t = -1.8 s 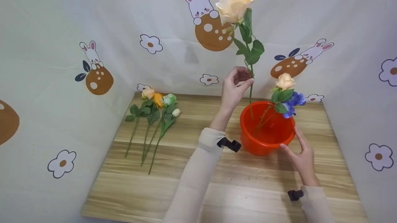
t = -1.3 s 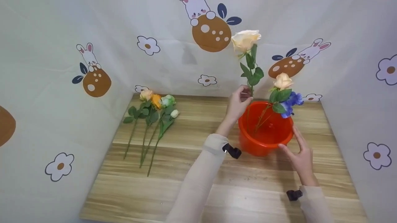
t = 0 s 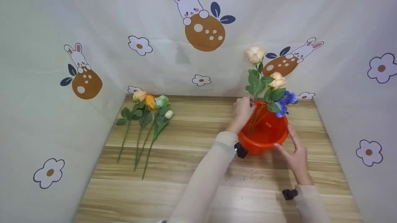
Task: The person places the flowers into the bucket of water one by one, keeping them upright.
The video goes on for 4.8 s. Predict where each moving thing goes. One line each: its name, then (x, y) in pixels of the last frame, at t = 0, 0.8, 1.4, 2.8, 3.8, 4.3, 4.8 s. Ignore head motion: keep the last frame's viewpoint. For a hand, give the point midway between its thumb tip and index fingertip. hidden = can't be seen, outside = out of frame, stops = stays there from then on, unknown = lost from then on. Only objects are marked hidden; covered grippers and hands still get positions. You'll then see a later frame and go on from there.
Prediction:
left hand: (252, 107) (251, 110) (244, 98) (216, 101) (192, 117) (172, 127) (153, 136)

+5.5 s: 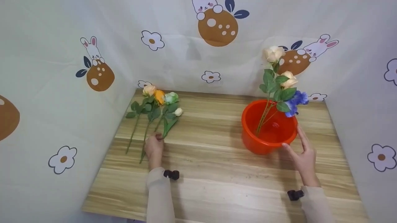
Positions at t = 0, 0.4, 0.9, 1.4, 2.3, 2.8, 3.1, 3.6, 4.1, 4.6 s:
white tulip: (165, 131) (173, 128) (179, 121) (185, 110) (204, 88) (221, 80) (228, 76) (238, 74) (248, 85) (252, 98)
left hand: (159, 138) (168, 136) (176, 128) (183, 117) (203, 96) (219, 88) (228, 85) (237, 81) (247, 91) (251, 103)

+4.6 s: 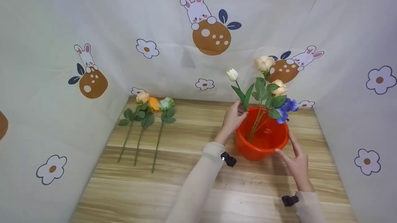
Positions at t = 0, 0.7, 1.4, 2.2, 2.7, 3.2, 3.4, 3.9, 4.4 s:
white tulip: (245, 105) (249, 107) (251, 112) stops
left hand: (244, 110) (247, 109) (242, 107) (220, 105) (199, 110) (179, 114) (172, 117) (160, 123) (155, 130)

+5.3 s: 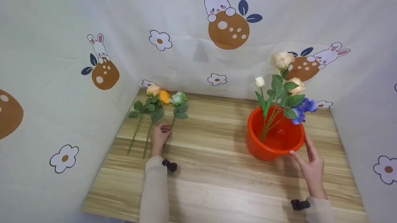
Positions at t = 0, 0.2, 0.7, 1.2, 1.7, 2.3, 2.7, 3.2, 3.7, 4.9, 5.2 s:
light green rose: (174, 120) (176, 119) (178, 114) (177, 106) (182, 99) (189, 87) (196, 78) (210, 70) (229, 67) (258, 87) (258, 92)
left hand: (168, 130) (168, 130) (169, 124) (172, 117) (177, 111) (184, 102) (192, 94) (207, 86) (227, 85) (255, 102) (255, 106)

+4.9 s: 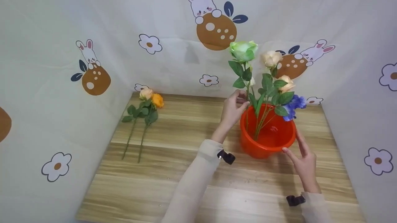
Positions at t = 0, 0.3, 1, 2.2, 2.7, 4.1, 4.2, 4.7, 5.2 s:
light green rose: (247, 86) (248, 91) (248, 99) (249, 102) stops
left hand: (246, 101) (246, 105) (246, 108) (245, 111) (237, 110) (172, 111) (168, 112) (148, 121) (142, 129)

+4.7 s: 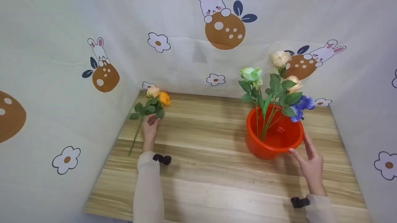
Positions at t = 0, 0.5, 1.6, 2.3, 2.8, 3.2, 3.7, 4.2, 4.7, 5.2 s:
orange rose: (156, 115) (156, 115) (164, 114) (166, 101) (170, 95) (176, 90) (193, 84) (211, 77) (231, 76) (239, 82)
left hand: (155, 118) (149, 127) (159, 126) (163, 115) (169, 110) (177, 106) (195, 101) (215, 95) (233, 95) (241, 97)

